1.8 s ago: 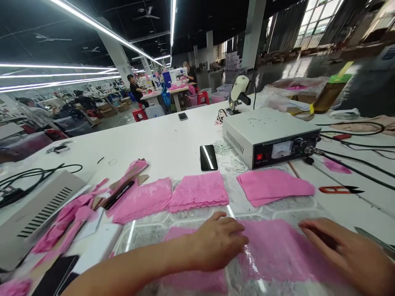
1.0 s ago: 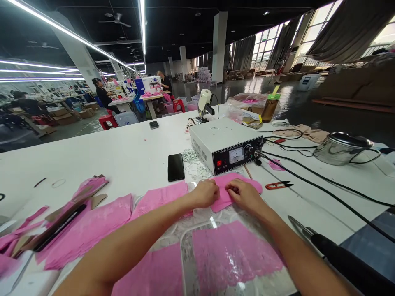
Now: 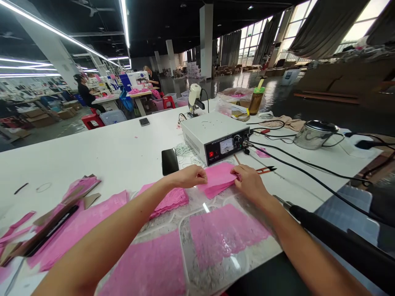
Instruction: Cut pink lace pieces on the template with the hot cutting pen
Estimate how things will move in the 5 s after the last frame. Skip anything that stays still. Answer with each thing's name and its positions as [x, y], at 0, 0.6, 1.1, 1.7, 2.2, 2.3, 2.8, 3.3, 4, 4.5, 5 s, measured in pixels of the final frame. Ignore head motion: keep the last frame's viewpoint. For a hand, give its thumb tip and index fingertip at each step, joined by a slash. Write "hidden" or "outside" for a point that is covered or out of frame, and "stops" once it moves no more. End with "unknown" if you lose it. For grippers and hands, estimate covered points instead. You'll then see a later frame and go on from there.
plain pink fabric piece: [219, 176] [227, 227] [219, 219] [218, 217] [217, 214] [217, 214] [217, 214] [218, 214] [218, 218] [223, 234] [135, 286]
plain pink fabric piece: [220, 178] [229, 229] [220, 221] [219, 219] [218, 216] [218, 216] [218, 216] [218, 216] [226, 232] stops
left hand: [210, 184]/[207, 183] [209, 240]/[207, 251] [261, 244]/[259, 233] [253, 236]/[255, 240] [251, 234]/[253, 239] [252, 233]/[253, 241] [252, 241]/[253, 240] [249, 232]/[252, 242] [248, 225]/[250, 232] [231, 216]/[228, 222] [140, 276]/[143, 254]
right hand: [238, 178]/[230, 176] [263, 228]/[250, 223] [269, 232]/[258, 227] [268, 232]/[258, 226] [269, 231]/[258, 224] [270, 231]/[258, 225] [271, 233]/[258, 224] [270, 232]/[259, 224] [271, 231]/[264, 222] [227, 236]/[233, 235] [172, 259]/[163, 265]

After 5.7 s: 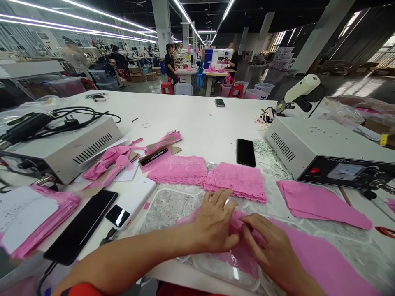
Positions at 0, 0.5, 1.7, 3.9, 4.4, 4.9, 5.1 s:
plain pink fabric piece: [230, 234] [223, 236] [220, 237] [200, 221] stops
left hand: [235, 232]/[236, 205] [217, 206]/[227, 208] [181, 225]/[202, 223] [275, 262]/[286, 245] [263, 257]/[281, 249] [259, 267]/[278, 256] [261, 270]/[276, 257]
right hand: [247, 225]/[239, 225] [250, 231]/[241, 230] [254, 221]/[254, 228] unknown

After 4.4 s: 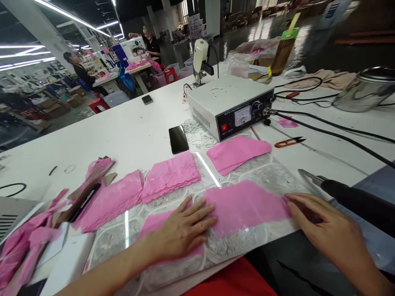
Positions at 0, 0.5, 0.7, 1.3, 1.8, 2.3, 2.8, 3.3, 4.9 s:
left hand: [206, 238]/[217, 219] [206, 248]/[217, 227] [206, 251]/[216, 228] [208, 250]/[219, 229] [228, 222]/[244, 209] [226, 219]/[242, 207] [228, 220]/[242, 207] [226, 217]/[238, 205] [254, 218]/[270, 206]

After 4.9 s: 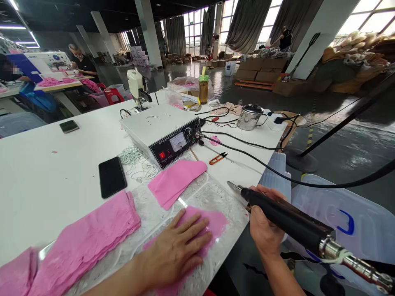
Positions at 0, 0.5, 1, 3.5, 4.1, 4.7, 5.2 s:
black hot cutting pen: hidden [305, 219] [298, 219] outside outside outside outside
left hand: [201, 258]/[212, 235] [202, 259]/[213, 235] [201, 260]/[212, 236] outside/[171, 258] outside/[171, 258] outside/[170, 257] outside

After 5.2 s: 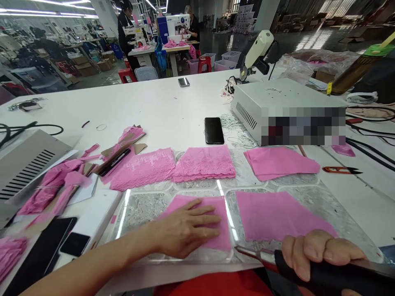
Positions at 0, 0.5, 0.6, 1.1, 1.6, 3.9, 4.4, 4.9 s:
black hot cutting pen: [342, 273] [332, 277] [330, 278] [338, 277] [341, 275] hidden [224, 222] [197, 234]
left hand: [207, 242]/[220, 236] [204, 250]/[218, 240] [205, 252]/[218, 237] [206, 255]/[222, 230] [204, 256]/[221, 230] [174, 205]/[176, 203] [175, 200]/[176, 203] [144, 229]/[166, 224]

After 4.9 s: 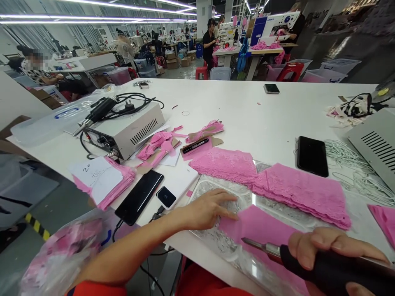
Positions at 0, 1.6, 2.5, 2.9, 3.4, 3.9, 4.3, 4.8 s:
black hot cutting pen: [336, 271] [283, 244] outside hidden hidden hidden outside outside
left hand: [213, 212]/[236, 222] [223, 214]/[238, 219] [235, 223]/[260, 229] [277, 257]/[299, 247] [276, 258]/[303, 249] [277, 259]/[302, 249] [276, 260]/[301, 249] [239, 242]/[252, 233]
right hand: [348, 279]/[336, 249] [270, 240]/[273, 233] outside outside outside outside outside outside

